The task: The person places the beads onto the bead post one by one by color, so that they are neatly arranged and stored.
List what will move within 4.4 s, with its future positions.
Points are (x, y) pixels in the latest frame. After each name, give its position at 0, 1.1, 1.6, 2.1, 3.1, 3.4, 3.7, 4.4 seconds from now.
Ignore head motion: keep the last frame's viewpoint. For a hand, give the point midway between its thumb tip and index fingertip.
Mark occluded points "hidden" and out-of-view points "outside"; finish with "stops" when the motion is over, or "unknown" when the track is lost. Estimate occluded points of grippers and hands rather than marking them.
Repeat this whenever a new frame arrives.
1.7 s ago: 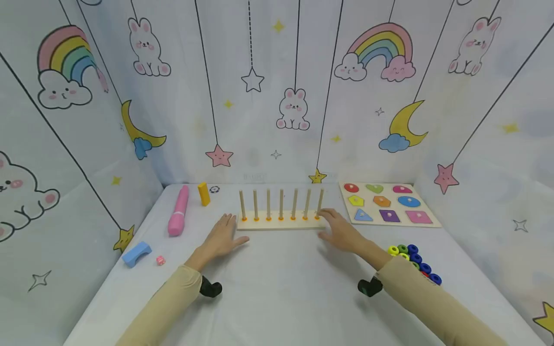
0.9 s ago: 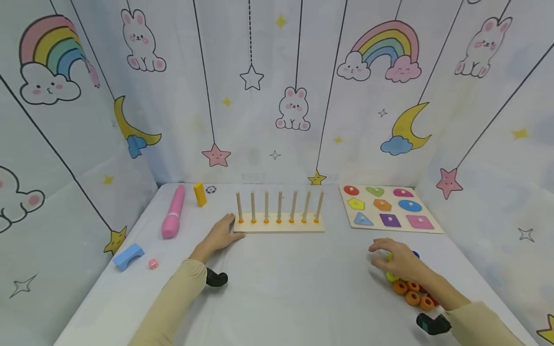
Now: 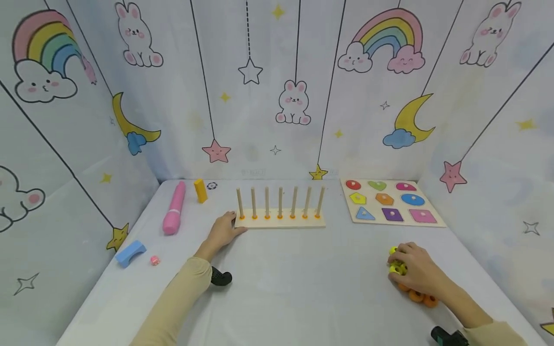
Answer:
yellow ring bead: (394, 270) (291, 195) (236, 184) (235, 213) stops
right hand: (392, 273) (294, 197) (239, 185) (236, 186) (351, 230) (379, 245) (383, 252) (390, 262)

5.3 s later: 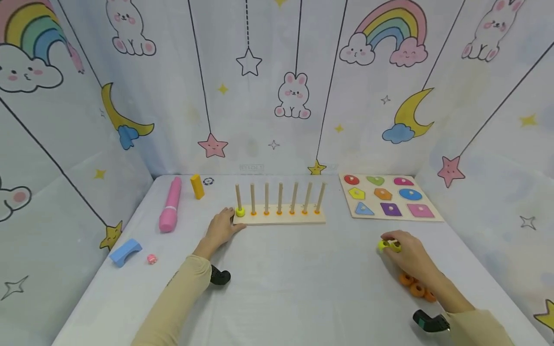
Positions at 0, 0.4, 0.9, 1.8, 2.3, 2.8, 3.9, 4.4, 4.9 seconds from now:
yellow ring bead: (382, 246) (332, 208) (261, 184) (240, 208) stops
yellow ring bead: (396, 244) (396, 244) (396, 244) (396, 244) (396, 244) hidden (386, 243) (371, 226) (327, 218)
right hand: (385, 244) (332, 207) (261, 184) (241, 182) (301, 203) (363, 225) (384, 241) (370, 224) (325, 217)

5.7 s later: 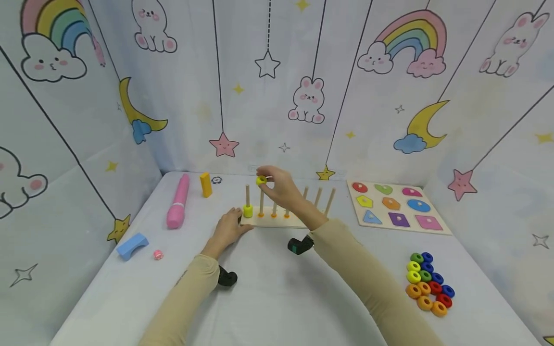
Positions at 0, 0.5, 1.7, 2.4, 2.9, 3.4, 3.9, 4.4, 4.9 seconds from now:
yellow ring bead: (261, 180) (247, 182) (249, 204) stops
yellow ring bead: (414, 266) (414, 266) (414, 266) (414, 266) (414, 266) (408, 266) (397, 251) (341, 215) (266, 184)
right hand: (258, 178) (244, 180) (353, 221) (423, 241) (410, 263) (406, 261) (394, 251) (339, 214) (265, 182)

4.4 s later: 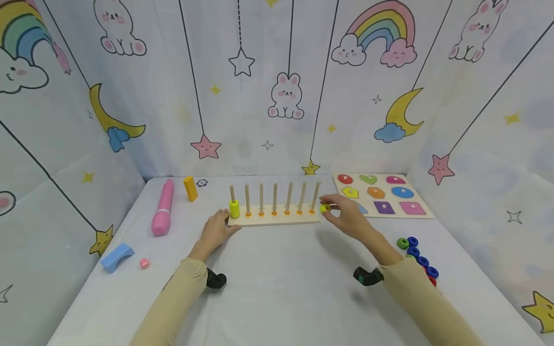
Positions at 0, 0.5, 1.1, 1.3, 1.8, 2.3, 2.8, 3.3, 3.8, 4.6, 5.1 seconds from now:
yellow ring bead: (325, 209) (248, 183) (231, 185) (234, 201) stops
yellow ring bead: (399, 264) (399, 264) (399, 264) (399, 264) (399, 264) (399, 264) (399, 264) (399, 264) (396, 256) (309, 196) (237, 182)
right hand: (323, 208) (246, 181) (227, 182) (230, 182) (284, 197) (354, 221) (397, 234) (400, 261) (395, 254) (308, 194) (235, 181)

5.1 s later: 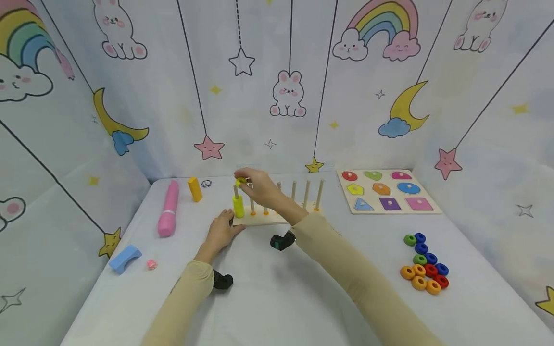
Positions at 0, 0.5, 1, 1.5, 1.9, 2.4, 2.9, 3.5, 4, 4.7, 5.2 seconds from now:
yellow ring bead: (241, 182) (237, 194) stops
blue ring bead: (420, 237) (420, 237) (420, 237) (420, 237) (420, 237) (420, 237) (420, 237) (413, 234) (407, 219) (318, 183) (260, 181)
right hand: (238, 180) (234, 181) (275, 191) (331, 206) (369, 209) (411, 219) (415, 232) (413, 233) (408, 217) (318, 180) (259, 178)

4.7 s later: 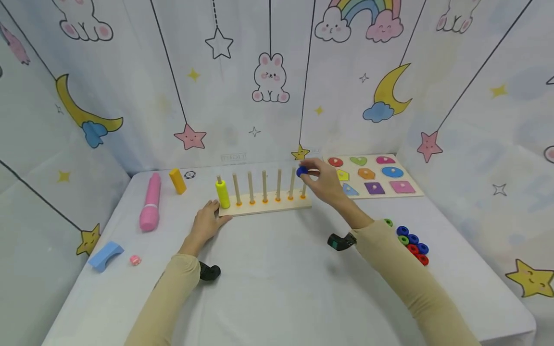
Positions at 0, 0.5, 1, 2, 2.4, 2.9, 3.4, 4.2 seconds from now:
blue ring bead: (302, 172) (243, 171) (234, 174) (238, 202) stops
blue ring bead: (403, 231) (403, 231) (403, 231) (403, 231) (403, 231) (403, 231) (399, 230) (297, 186)
right hand: (303, 169) (242, 169) (232, 170) (325, 195) (373, 208) (398, 227) (399, 225) (296, 184)

